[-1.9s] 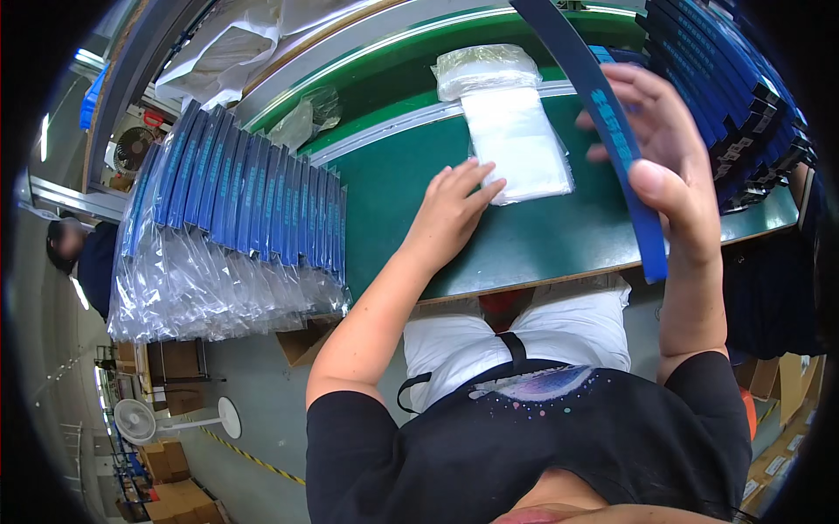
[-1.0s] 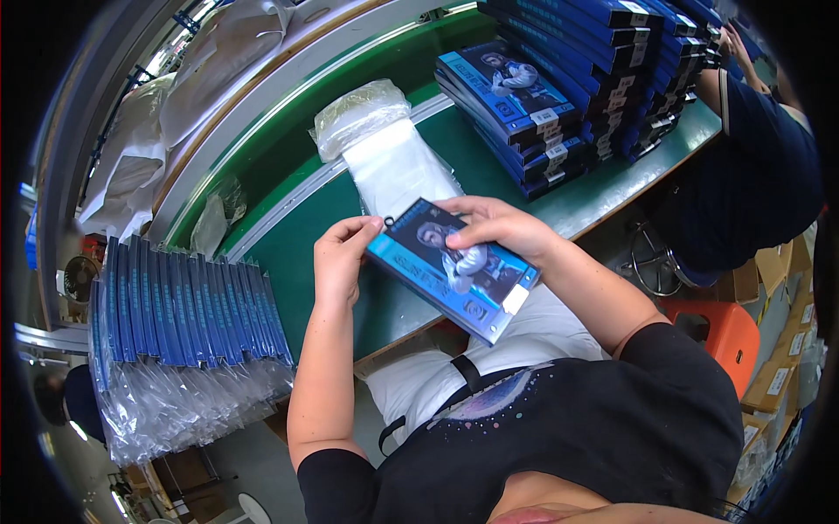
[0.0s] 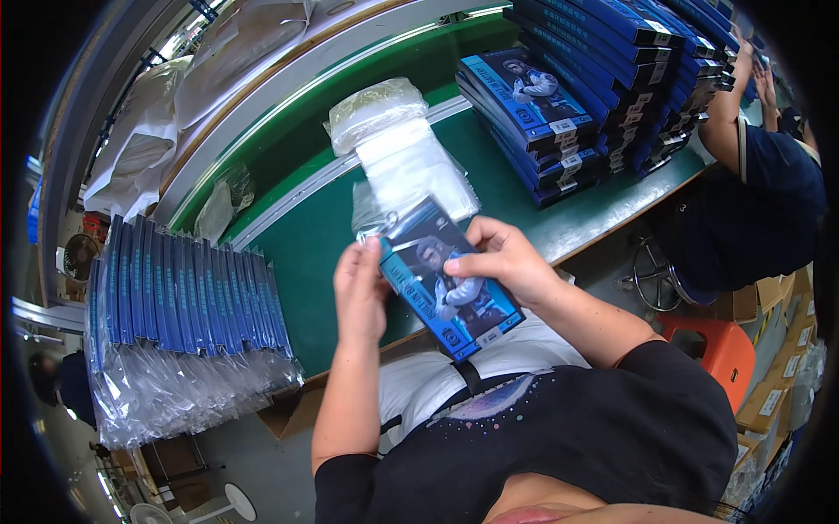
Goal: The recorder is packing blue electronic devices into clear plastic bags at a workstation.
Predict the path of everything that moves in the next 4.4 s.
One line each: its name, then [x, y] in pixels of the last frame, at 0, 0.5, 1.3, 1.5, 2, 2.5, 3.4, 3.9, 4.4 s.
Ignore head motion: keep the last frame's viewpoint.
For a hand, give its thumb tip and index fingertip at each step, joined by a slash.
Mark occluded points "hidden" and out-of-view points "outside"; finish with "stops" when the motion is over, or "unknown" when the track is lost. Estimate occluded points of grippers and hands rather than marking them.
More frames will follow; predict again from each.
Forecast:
blue product box: [446, 279] [367, 242] [371, 269] [379, 297] [368, 322] [88, 276] [99, 281] stops
blue product box: [524, 94] [524, 94] [524, 94] [524, 94] [524, 94] [524, 94] [499, 94] [514, 192] [439, 275]
clear plastic bag: [400, 225] [350, 236] [376, 277] [382, 302] [359, 337] [88, 293] [102, 330] hidden hidden
clear plastic bag: [413, 160] [413, 160] [413, 160] [413, 160] [413, 160] [413, 160] [413, 160] [403, 181] [409, 175]
left hand: [376, 246]/[379, 235] [352, 259]/[378, 231] [364, 334]/[359, 288] [346, 362]/[339, 307] [323, 392]/[321, 332] [94, 349]/[68, 318] [403, 234]/[412, 227] [396, 227]/[398, 218] [388, 233]/[391, 220]
right hand: [450, 264]/[466, 256] [447, 287]/[433, 175] [431, 252]/[416, 221] [436, 231]/[418, 211] [441, 265]/[439, 255] [456, 216]/[452, 221] [495, 123]/[505, 75] [555, 136]/[459, 173] [443, 252]/[431, 221]

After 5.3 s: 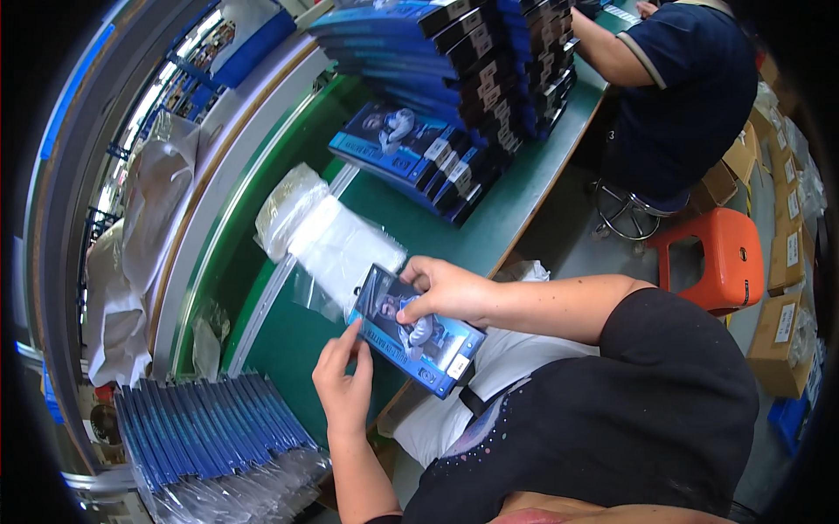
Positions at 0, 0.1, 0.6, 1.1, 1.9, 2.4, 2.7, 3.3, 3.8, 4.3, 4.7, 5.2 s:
blue product box: [416, 330] [406, 329] [329, 310] [353, 340] [291, 390] stops
blue product box: [393, 139] [393, 139] [393, 139] [393, 139] [357, 189] [429, 316] [431, 337] [414, 321] [413, 310] [414, 326] [411, 322] [409, 315]
clear plastic bag: [347, 282] [369, 300] [332, 313] [353, 347] [292, 394] stops
clear plastic bag: hidden [346, 242] [346, 242] [346, 242] [346, 242] [340, 251] [343, 252] [341, 251] [336, 255] [338, 253] [337, 256] [345, 266]
left hand: [360, 345]/[349, 319] [343, 343]/[327, 324] [351, 364]/[371, 328] [328, 403]/[328, 380] [363, 316]/[364, 292] [351, 318]/[350, 295] [349, 315]/[346, 294] [333, 309]/[333, 301] [331, 322]/[322, 303] [329, 306]/[330, 299] [327, 315]/[323, 303] [358, 332]/[345, 305]
right hand: [400, 318]/[398, 291] [395, 321]/[406, 303] [395, 355]/[343, 268] [387, 452]/[329, 441] [358, 207]/[348, 152] [421, 278]/[403, 286] [426, 309]/[401, 303] [395, 303]/[374, 287] [398, 293]/[392, 266] [402, 303]/[380, 291] [395, 303]/[374, 273] [394, 291]/[401, 279]

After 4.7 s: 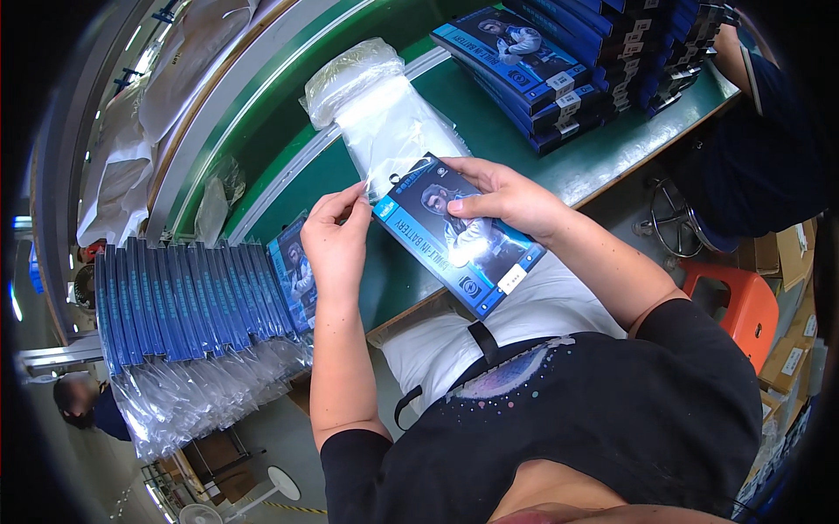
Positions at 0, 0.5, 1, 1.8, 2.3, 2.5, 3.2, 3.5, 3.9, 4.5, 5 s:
blue product box: [458, 236] [457, 228] [384, 226] [286, 269] [292, 277] stops
blue product box: [509, 54] [509, 54] [509, 54] [509, 54] [467, 55] [468, 83] [438, 229] [453, 218] [454, 220] [394, 237] [473, 233]
clear plastic bag: [396, 138] [406, 149] [355, 207] [286, 275] [294, 282] stops
clear plastic bag: hidden hidden [383, 151] [383, 151] [383, 151] [383, 143] [396, 122] [392, 125] [397, 133] [361, 212] [469, 242]
left hand: [361, 199]/[360, 184] [393, 227]/[389, 193] [343, 210]/[360, 194] [303, 306]/[273, 278] [400, 203]/[407, 182] [393, 193]/[396, 171] [374, 187]/[375, 177] [366, 189]/[365, 176] [381, 210]/[383, 190] [353, 222]/[373, 199] [348, 275]/[405, 250]
right hand: [450, 209]/[431, 170] [452, 196]/[460, 185] [465, 280]/[422, 166] [416, 145]/[401, 105] [477, 92]/[480, 38] [487, 105]/[453, 44] [434, 198]/[408, 182] [443, 189]/[421, 154] [449, 189]/[445, 148] [453, 284]/[430, 209] [412, 322]/[382, 299]

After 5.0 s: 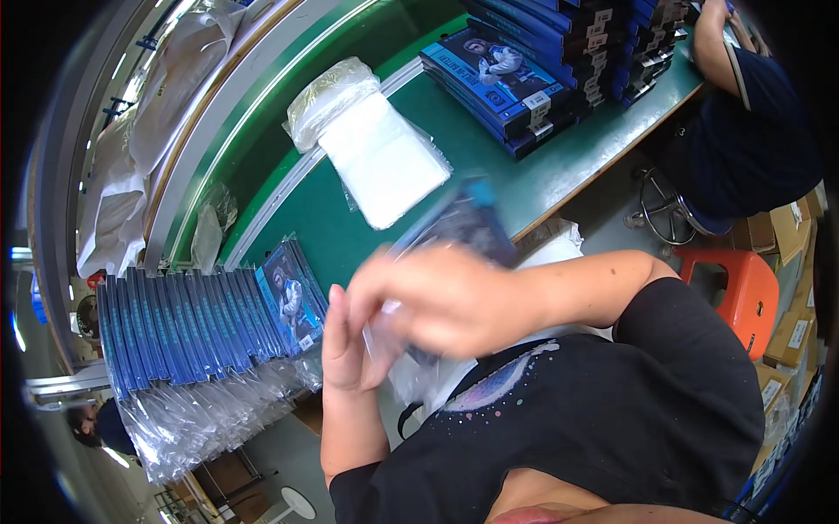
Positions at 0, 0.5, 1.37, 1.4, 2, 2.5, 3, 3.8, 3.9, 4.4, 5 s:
blue product box: [452, 242] [281, 285] [282, 299] [282, 299] [282, 299] [282, 299] [282, 299] hidden hidden hidden hidden
blue product box: [492, 72] [462, 61] [448, 232] [444, 250] [453, 234] [437, 232] [354, 254] [261, 295] [269, 289] [275, 298] [275, 298]
blue product box: hidden hidden [499, 77] [499, 77] [499, 77] [499, 77] [499, 77] [499, 77] [464, 65] [442, 82] [453, 256]
clear plastic bag: [446, 252] [284, 291] [283, 305] [283, 305] [283, 305] [283, 305] [283, 305] hidden hidden hidden hidden
clear plastic bag: [384, 160] [384, 160] [379, 142] [380, 147] [380, 152] [392, 152] [327, 240] [262, 299] [270, 293] [277, 303] [277, 303]
left hand: [338, 291]/[391, 264] [312, 306]/[280, 289] [373, 210]/[370, 196] [374, 208]/[372, 196] [363, 218]/[366, 212] [368, 237]/[360, 210] [330, 246]/[349, 224] [296, 321]/[265, 297] [299, 314]/[271, 294] [376, 210]/[379, 193] [374, 209]/[374, 195]
right hand: [398, 332]/[368, 312] [438, 79]/[452, 38] [442, 182]/[418, 185] [442, 207]/[414, 204] [436, 206]/[421, 180] [418, 205]/[427, 190] [431, 286]/[384, 191] [437, 86]/[445, 46] [449, 95]/[457, 55] [454, 121]/[457, 42] [440, 213]/[411, 207]

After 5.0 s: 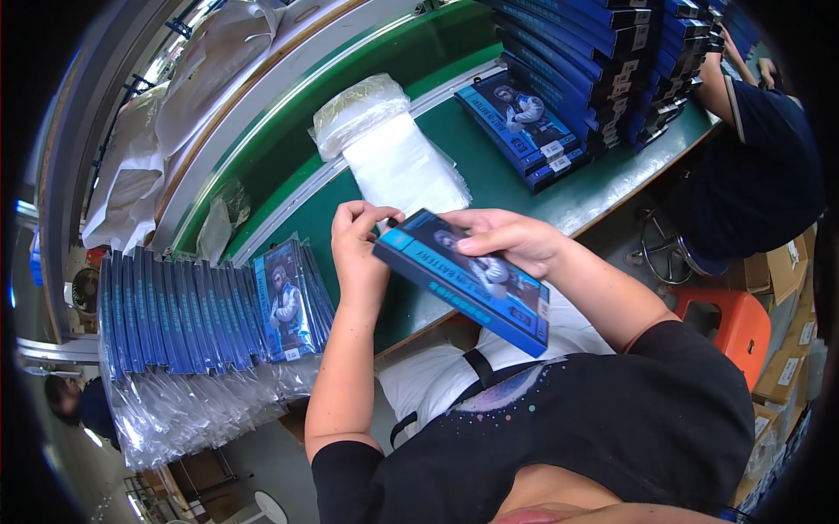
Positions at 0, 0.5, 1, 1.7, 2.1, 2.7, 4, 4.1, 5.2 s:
blue product box: [465, 279] [461, 254] [447, 245] [451, 201] [357, 237] [273, 305] stops
blue product box: [519, 118] [519, 118] [519, 118] [519, 118] [519, 118] [488, 118] [460, 256] [456, 261] [438, 279]
clear plastic bag: [402, 170] [395, 169] [398, 183] [450, 217] [358, 246] [275, 311] stops
clear plastic bag: hidden hidden hidden [418, 183] [418, 183] [418, 183] [400, 164] [398, 165] [397, 234]
left hand: [391, 226]/[393, 212] [376, 223]/[378, 218] [387, 241]/[381, 219] [405, 267]/[442, 243] [333, 302]/[313, 259] [371, 260]/[365, 237] [371, 222]/[371, 212] [367, 224]/[369, 214] [374, 235]/[388, 224]
right hand: [459, 237]/[429, 228] [449, 219]/[432, 200] [450, 209]/[461, 211] [473, 218]/[453, 196] [418, 304]/[387, 274] [478, 152]/[499, 99] [442, 228]/[448, 187] [435, 231]/[435, 184] [433, 264]/[440, 251]

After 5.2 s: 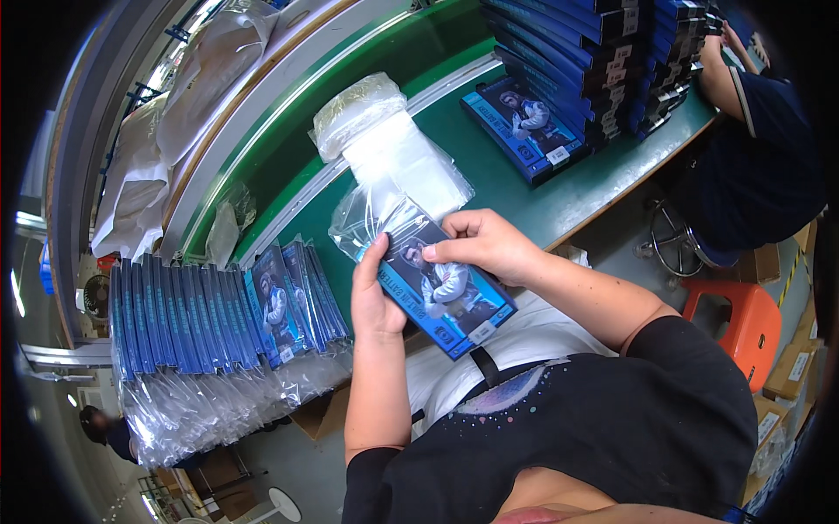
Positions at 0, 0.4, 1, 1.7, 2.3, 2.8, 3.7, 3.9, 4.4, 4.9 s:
blue product box: [435, 278] [354, 191] [491, 243] [264, 277] [267, 301] [267, 301] [267, 301] [267, 301] [267, 301] hidden
blue product box: [524, 122] [524, 122] [524, 122] [490, 115] [524, 155] [458, 275] [455, 277] [429, 281] [508, 236] [260, 294]
clear plastic bag: [391, 236] [349, 187] [486, 249] [266, 284] [270, 306] [270, 306] [270, 306] [270, 306] [270, 306] hidden
clear plastic bag: [409, 160] [409, 160] [409, 160] [409, 160] [403, 176] [398, 170] [392, 220] [360, 227] [486, 245] [262, 300]
left hand: [372, 236]/[387, 224] [389, 255]/[404, 224] [393, 299]/[417, 251] [315, 300]/[292, 270] [405, 229]/[406, 217] [399, 239]/[399, 226] [386, 253]/[394, 238] [372, 248]/[391, 235] [384, 272]/[440, 244] [276, 332]/[244, 312]
right hand: [430, 263]/[437, 250] [430, 262]/[416, 146] [408, 358]/[380, 339] [478, 152]/[504, 106] [511, 125]/[489, 136] [460, 242]/[432, 225] [461, 262]/[471, 253] [459, 305]/[438, 260] [476, 260]/[453, 261] [487, 176]/[494, 131]

